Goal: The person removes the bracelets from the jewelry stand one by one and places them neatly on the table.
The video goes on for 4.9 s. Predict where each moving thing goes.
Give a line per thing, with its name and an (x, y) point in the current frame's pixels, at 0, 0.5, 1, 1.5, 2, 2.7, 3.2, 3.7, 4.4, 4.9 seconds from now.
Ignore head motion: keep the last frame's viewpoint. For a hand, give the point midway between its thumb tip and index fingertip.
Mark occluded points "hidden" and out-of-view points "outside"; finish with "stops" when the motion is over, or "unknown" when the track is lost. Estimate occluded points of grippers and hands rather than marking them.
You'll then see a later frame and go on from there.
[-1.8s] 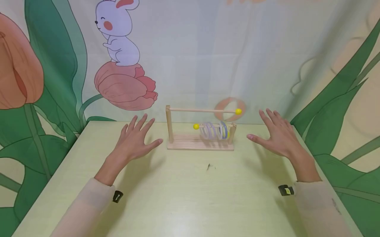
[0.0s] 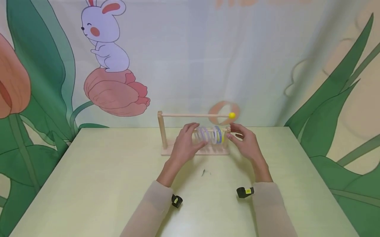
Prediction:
pale pink translucent bangle: (198, 135) (197, 135) (197, 135) (197, 135) (197, 135) (195, 135) (187, 138) (182, 147) (179, 161) (179, 162)
left hand: (202, 132) (201, 132) (201, 133) (200, 133) (199, 132) (196, 132) (188, 135) (183, 143) (180, 154) (181, 156)

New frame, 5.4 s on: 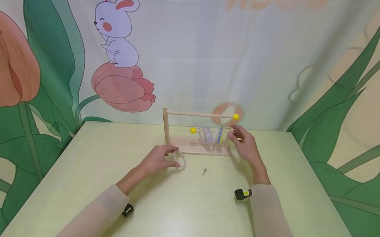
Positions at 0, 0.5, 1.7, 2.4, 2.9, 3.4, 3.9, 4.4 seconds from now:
left hand: (180, 154) (177, 158) (177, 160) (177, 160) (187, 147) (199, 137) (205, 131) (207, 132)

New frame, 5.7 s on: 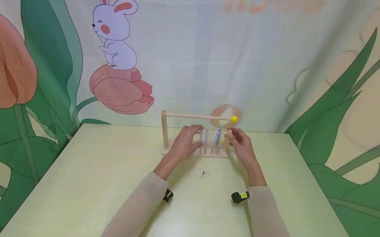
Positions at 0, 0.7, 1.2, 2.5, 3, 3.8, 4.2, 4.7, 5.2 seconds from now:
pale lavender bangle: (202, 137) (201, 137) (201, 138) (190, 139) (189, 142) (194, 160) (197, 167) stops
left hand: (203, 134) (202, 135) (202, 136) (192, 135) (191, 138) (195, 156) (198, 161) (199, 163) (196, 163)

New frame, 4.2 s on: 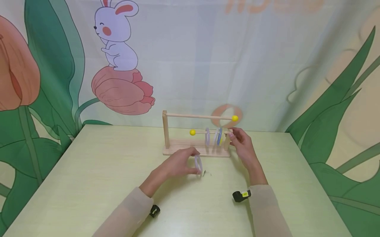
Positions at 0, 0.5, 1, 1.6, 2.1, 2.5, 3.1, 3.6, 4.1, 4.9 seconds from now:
left hand: (199, 160) (200, 162) (197, 163) (195, 164) (195, 164) (195, 164) (195, 164) (198, 153) (200, 138) (208, 132)

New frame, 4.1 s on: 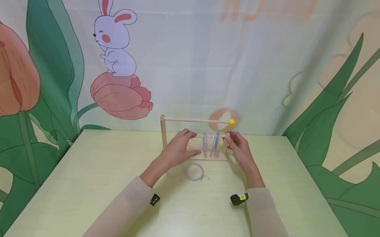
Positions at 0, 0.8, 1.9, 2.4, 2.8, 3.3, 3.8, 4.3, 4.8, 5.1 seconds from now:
left hand: (197, 142) (205, 136) (206, 139) (206, 138) (206, 139) (206, 139) (206, 138) (208, 138) (206, 137) (204, 134)

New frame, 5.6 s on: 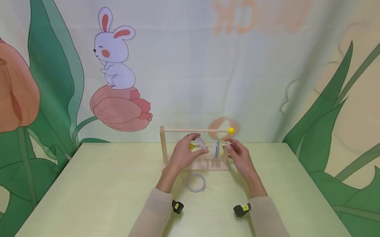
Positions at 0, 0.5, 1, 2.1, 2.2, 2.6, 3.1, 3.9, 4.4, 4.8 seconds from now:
pink and lilac bangle: (201, 144) (192, 144) (190, 145) (191, 146) (191, 146) (186, 152) (190, 166) (210, 175) (216, 180) (215, 181)
left hand: (203, 140) (194, 140) (192, 143) (192, 143) (192, 144) (188, 148) (190, 160) (209, 169) (215, 174) (214, 175)

